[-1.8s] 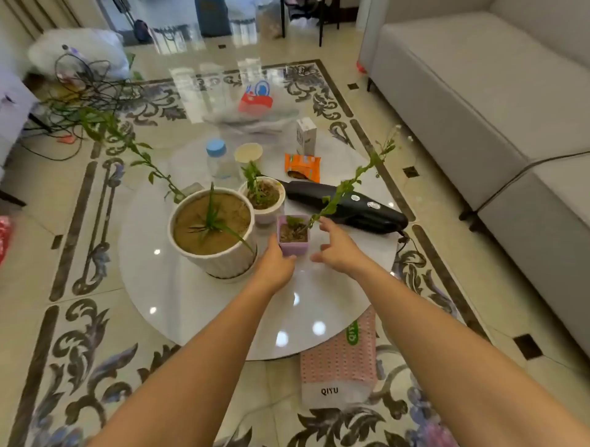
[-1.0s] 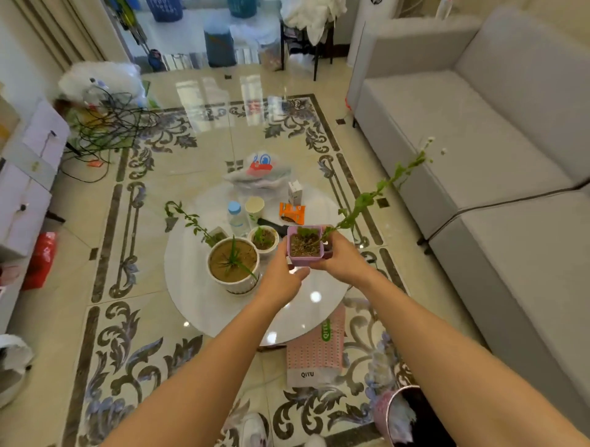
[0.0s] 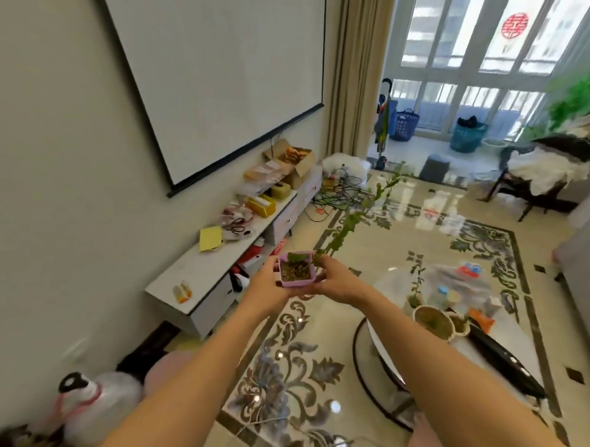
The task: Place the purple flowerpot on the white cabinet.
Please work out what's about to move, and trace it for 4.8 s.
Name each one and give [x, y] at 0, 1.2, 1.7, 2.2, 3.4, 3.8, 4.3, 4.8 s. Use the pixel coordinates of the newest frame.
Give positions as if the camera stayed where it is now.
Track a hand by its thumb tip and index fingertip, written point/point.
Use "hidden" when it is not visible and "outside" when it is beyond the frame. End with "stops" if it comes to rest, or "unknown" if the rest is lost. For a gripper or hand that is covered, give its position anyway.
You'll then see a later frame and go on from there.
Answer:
small purple flowerpot with tall plant: [297, 269] [155, 199] [158, 230] [168, 270] [161, 274] [158, 274] [155, 273] [153, 276]
left hand: [311, 288]/[295, 258] [168, 206]/[154, 200] [170, 237]/[150, 232] [175, 274]/[160, 271] [158, 278]/[149, 274] [155, 280]/[148, 276] [153, 279]/[145, 275] [152, 286]/[143, 279]
right hand: [294, 291]/[300, 262] [165, 214]/[165, 206] [167, 241]/[163, 230] [172, 277]/[167, 270] [161, 273]/[155, 266] [158, 275]/[154, 272] [154, 276]/[151, 272] [153, 278]/[148, 273]

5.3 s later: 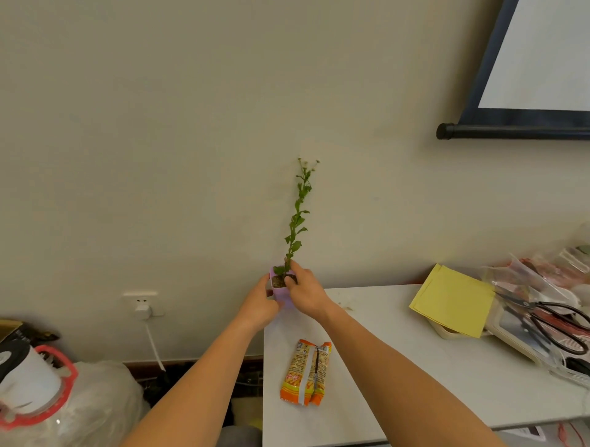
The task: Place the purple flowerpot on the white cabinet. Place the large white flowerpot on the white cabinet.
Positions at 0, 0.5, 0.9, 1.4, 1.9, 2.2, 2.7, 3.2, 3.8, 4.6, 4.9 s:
small purple flowerpot with tall plant: [281, 286] [280, 285] [279, 286] [282, 284] [287, 278] [318, 207] [318, 207] hidden hidden hidden hidden
left hand: [282, 299]/[281, 274] [282, 298]/[274, 271] [283, 296]/[274, 271] [284, 298]/[271, 270] [281, 297]/[274, 284] [367, 262]/[355, 249] unknown
right hand: [290, 278]/[283, 267] [280, 268]/[280, 267] [276, 270]/[276, 271] [278, 273]/[285, 257] [310, 282]/[315, 262] [405, 254]/[402, 234] unknown

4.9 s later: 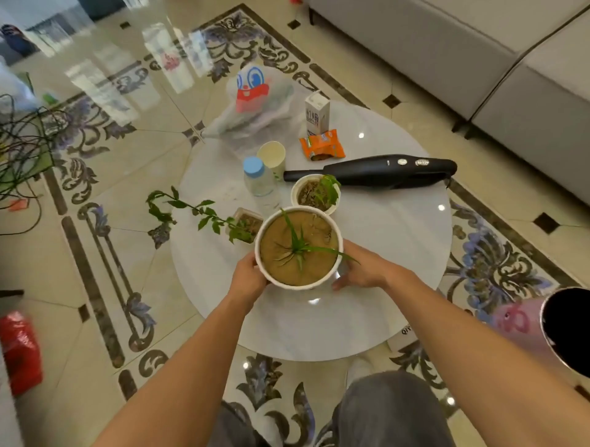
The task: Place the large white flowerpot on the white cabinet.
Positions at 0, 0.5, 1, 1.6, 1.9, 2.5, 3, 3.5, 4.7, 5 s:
large white ribbed flowerpot: [299, 250] [303, 237] [305, 240] [305, 247] [294, 244] [332, 159] hidden hidden outside outside
left hand: [280, 265]/[281, 250] [275, 278]/[283, 247] [300, 301]/[284, 244] [298, 302]/[276, 244] [295, 307]/[268, 242] [324, 290]/[266, 153] unknown
right hand: [328, 290]/[320, 242] [304, 293]/[316, 238] [296, 295]/[319, 244] [293, 308]/[321, 248] [291, 303]/[314, 242] [323, 276]/[364, 162] unknown

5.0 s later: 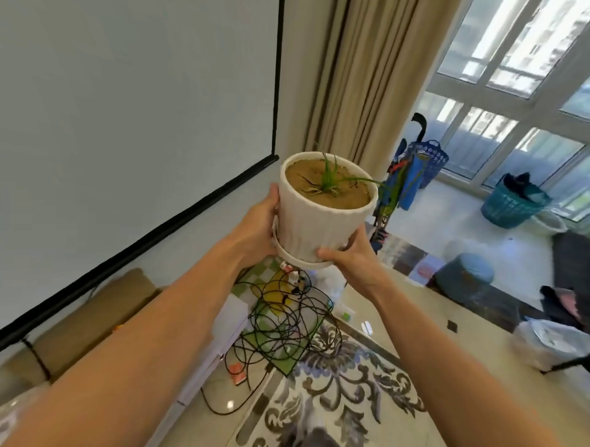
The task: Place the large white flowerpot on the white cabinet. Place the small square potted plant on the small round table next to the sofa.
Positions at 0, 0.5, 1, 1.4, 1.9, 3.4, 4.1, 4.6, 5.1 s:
large white ribbed flowerpot: [323, 208] [246, 161] [203, 195] [200, 233] [198, 268] [191, 280] [191, 277] [199, 267] [199, 267]
left hand: [275, 184]/[301, 194] [209, 155]/[227, 160] [174, 200]/[184, 198] [178, 246]/[185, 238] [180, 283]/[185, 273] [177, 293]/[181, 286] [181, 295]/[185, 285] [189, 277]/[197, 281] [197, 247]/[198, 247]
right hand: [312, 255]/[335, 216] [256, 193]/[256, 160] [220, 221]/[210, 189] [222, 254]/[206, 228] [218, 282]/[201, 261] [209, 297]/[201, 277] [213, 294]/[204, 276] [217, 269]/[212, 263] [227, 233]/[220, 233]

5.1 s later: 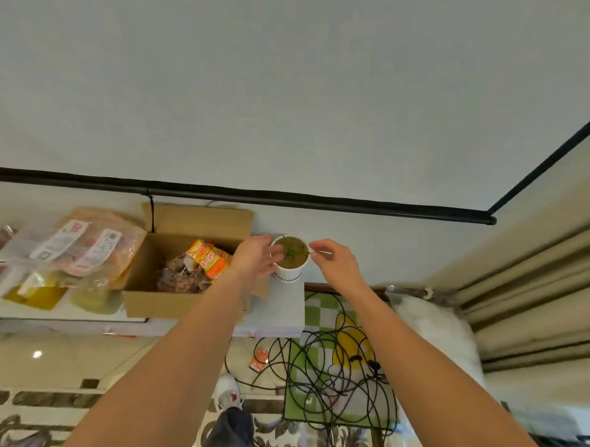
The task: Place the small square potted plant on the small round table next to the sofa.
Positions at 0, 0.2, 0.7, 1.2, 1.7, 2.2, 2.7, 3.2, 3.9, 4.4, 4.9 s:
left hand: [269, 240]/[276, 241] [244, 259]/[251, 254] outside unknown
right hand: [314, 254]/[307, 247] [321, 267]/[315, 257] [7, 340]/[1, 325] outside unknown

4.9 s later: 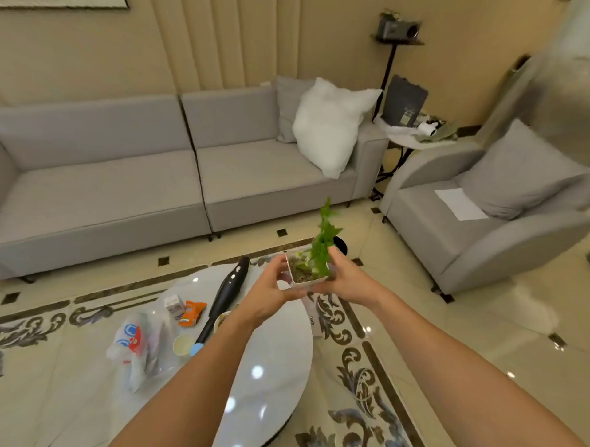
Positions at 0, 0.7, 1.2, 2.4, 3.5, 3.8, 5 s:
small square white pot with leafy plant: [307, 268] [410, 188] [432, 135] [432, 81] [408, 133] [406, 134] [418, 111]
left hand: [306, 291]/[301, 256] [411, 211]/[408, 186] [434, 149]/[428, 134] [432, 89]/[426, 81] [409, 135]/[405, 131] [407, 136]/[401, 133] [415, 110]/[407, 106]
right hand: [309, 290]/[308, 253] [411, 204]/[414, 176] [432, 149]/[434, 127] [432, 84]/[435, 73] [408, 138]/[409, 129] [406, 137]/[408, 129] [420, 115]/[419, 115]

